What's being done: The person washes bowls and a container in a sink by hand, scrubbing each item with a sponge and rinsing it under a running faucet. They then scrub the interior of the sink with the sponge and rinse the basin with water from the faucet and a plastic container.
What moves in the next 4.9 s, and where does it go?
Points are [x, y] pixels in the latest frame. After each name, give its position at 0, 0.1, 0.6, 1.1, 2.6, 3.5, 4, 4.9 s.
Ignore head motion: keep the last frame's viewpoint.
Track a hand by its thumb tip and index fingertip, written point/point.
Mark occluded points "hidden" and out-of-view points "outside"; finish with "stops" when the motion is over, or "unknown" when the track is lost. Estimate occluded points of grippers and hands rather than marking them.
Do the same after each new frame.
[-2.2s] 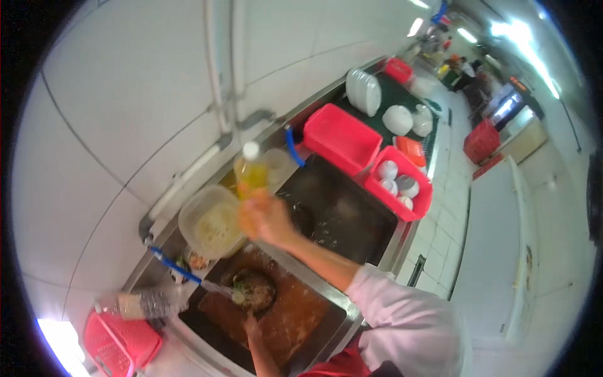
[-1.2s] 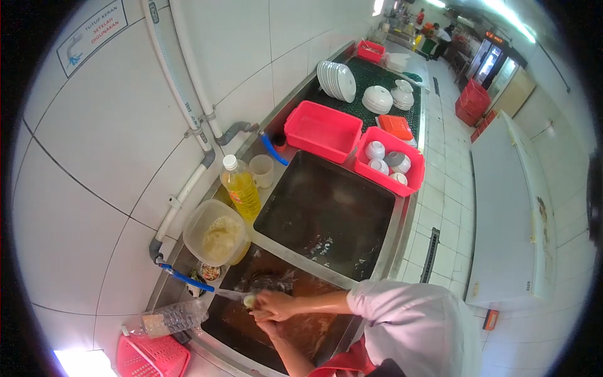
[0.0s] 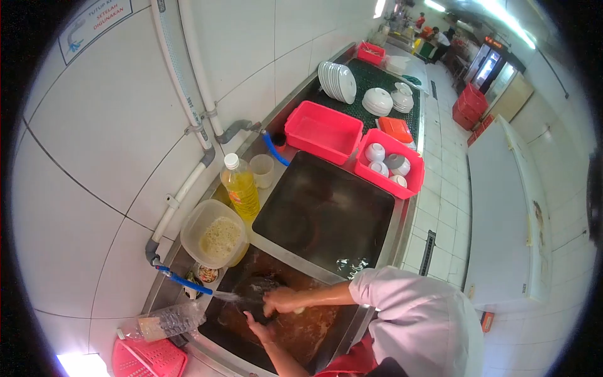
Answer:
orange sponge: [298, 309] [259, 282] [255, 278] [251, 275] [284, 234] [284, 276] [284, 296] [267, 312]
dark brown bowl: hidden hidden hidden hidden [268, 295] [265, 299] [269, 301] [264, 307]
left hand: [245, 309]/[253, 297] [245, 305]/[253, 294] [244, 308]/[252, 295] [233, 301]/[244, 294] [270, 308]/[269, 315] [273, 312]/[279, 311] [260, 306]/[264, 300] [249, 308]/[253, 302]
right hand: [273, 311]/[275, 309] [257, 287]/[259, 286] [257, 316]/[244, 303] [243, 284]/[252, 281] [273, 239]/[276, 231] [261, 285]/[264, 281] [277, 289]/[279, 288] [273, 314]/[254, 301]

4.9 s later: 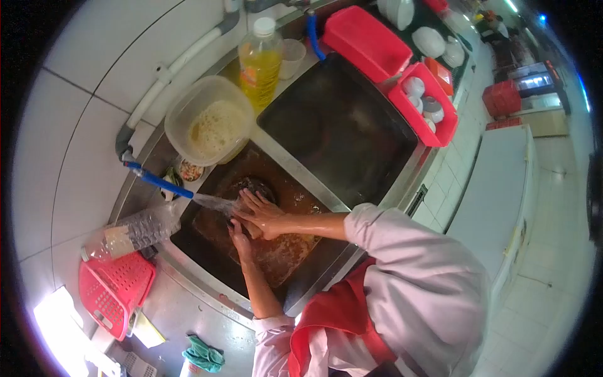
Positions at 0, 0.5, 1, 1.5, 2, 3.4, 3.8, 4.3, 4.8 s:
orange sponge: [253, 227] [242, 205] [232, 181] [273, 168] [333, 151] [273, 215] [205, 133] [226, 189] hidden
dark brown bowl: [249, 219] [248, 221] [246, 211] [245, 210] [305, 163] hidden hidden hidden hidden
dark brown bowl: hidden hidden hidden hidden [253, 203] [255, 237] [237, 222] [233, 231] [239, 228]
left hand: [232, 218]/[236, 211] [230, 210]/[238, 204] [223, 211]/[225, 204] [217, 216]/[221, 208] [250, 218]/[248, 219] [246, 244]/[238, 240] [234, 229]/[212, 217] [232, 244]/[210, 231] [237, 229]/[236, 223]
right hand: [258, 230]/[240, 211] [254, 236]/[248, 234] [228, 184]/[227, 176] [235, 224]/[222, 209] [304, 166]/[311, 139] [260, 208]/[266, 206] [209, 134]/[212, 126] [225, 169]/[217, 166] [246, 227]/[233, 218]

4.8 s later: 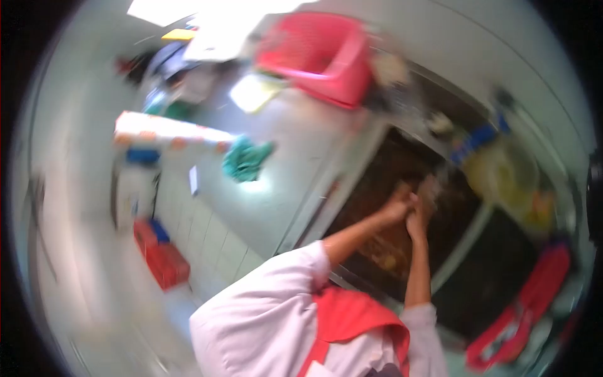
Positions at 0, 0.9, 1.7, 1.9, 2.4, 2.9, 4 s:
orange sponge: hidden hidden hidden hidden hidden [425, 201] [495, 283]
dark brown bowl: [415, 201] [411, 204] [420, 201] [420, 212] [420, 207] [414, 198] hidden
left hand: [414, 199]/[418, 197] [409, 180]/[416, 179] [418, 176]/[423, 184] [422, 184]/[424, 194] [420, 186]/[423, 187] [412, 168]/[414, 170] [407, 202]/[399, 206]
right hand: [408, 203]/[413, 189] [404, 228]/[409, 205] [420, 195]/[424, 181] [435, 181]/[436, 177] [421, 183]/[426, 177] [427, 200]/[435, 194] [490, 277]/[495, 284]

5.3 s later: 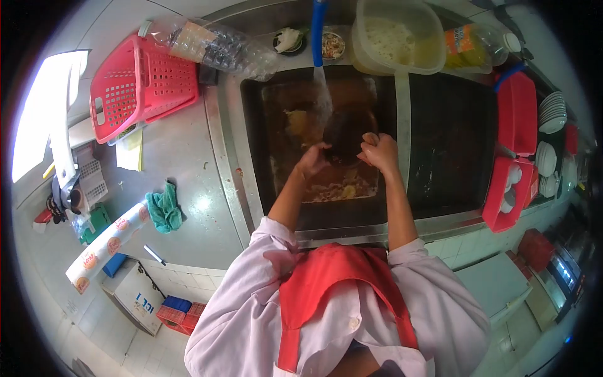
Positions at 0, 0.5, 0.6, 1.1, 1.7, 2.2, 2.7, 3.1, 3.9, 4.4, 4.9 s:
orange sponge: [369, 140] [369, 106] [367, 94] [349, 110] [328, 131] [336, 121] [343, 113] [349, 106] [348, 134] [460, 173] [459, 178]
dark brown bowl: [347, 137] [330, 105] [328, 116] [324, 133] [328, 129] [331, 130] [324, 123] [330, 126] [331, 156] [416, 158] hidden
dark brown bowl: hidden hidden hidden hidden hidden hidden hidden hidden [311, 139] [307, 141] [338, 137]
left hand: [328, 142]/[337, 139] [313, 109]/[310, 97] [316, 111]/[308, 101] [309, 117]/[303, 111] [318, 105]/[318, 105] [312, 109]/[316, 108] [303, 103]/[301, 101] [321, 129]/[316, 126] [299, 133]/[288, 122] [305, 134]/[298, 115] [313, 148]/[316, 136]
right hand: [366, 142]/[370, 143] [367, 101]/[383, 91] [356, 93]/[369, 81] [316, 136]/[318, 114] [323, 136]/[327, 112] [340, 92]/[345, 83] [323, 120]/[329, 106] [354, 102]/[355, 100] [344, 145]/[350, 139] [437, 176]/[443, 171] [446, 176]/[445, 179]

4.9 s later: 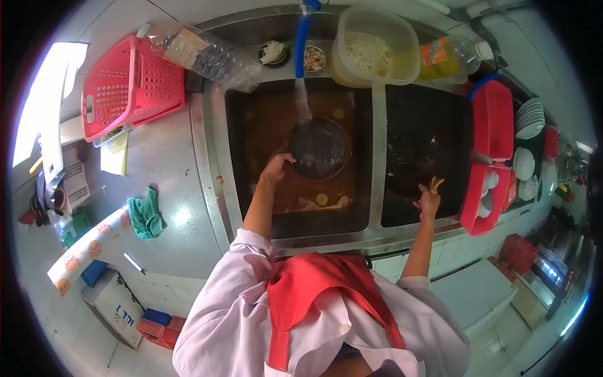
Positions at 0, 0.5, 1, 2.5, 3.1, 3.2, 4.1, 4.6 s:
orange sponge: [435, 185] [366, 31] [325, 76] [340, 113] [316, 116] hidden hidden hidden
dark brown bowl: [317, 148] [305, 140] [313, 134] [310, 129] [303, 136] [311, 132] [278, 147] [292, 195]
left hand: [291, 158]/[295, 147] [297, 126]/[295, 121] [279, 120]/[287, 121] [277, 107]/[293, 109] [281, 118]/[280, 120] [288, 112]/[293, 113] [272, 155]/[266, 143] [270, 197]/[269, 186]
right hand: [422, 183]/[421, 187] [386, 45]/[372, 24] [326, 77]/[334, 65] [324, 117]/[326, 110] [315, 115]/[315, 109] [300, 124]/[301, 110] [300, 11]/[321, 15] [301, 180]/[296, 157]

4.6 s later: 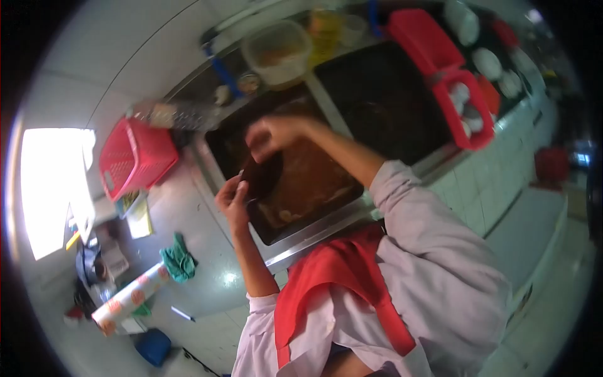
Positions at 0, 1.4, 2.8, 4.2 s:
clear empty plastic bottle: [176, 116] [176, 116] [176, 116] [186, 128]
handful of food scraps: hidden [249, 172] [289, 179] [212, 96]
left hand: [245, 180]/[243, 173] [256, 172]/[252, 168] [287, 171]/[286, 175] [232, 140]/[228, 138]
right hand: [259, 156]/[253, 145] [297, 147]/[303, 139] [282, 183]/[281, 175] [206, 107]/[206, 94]

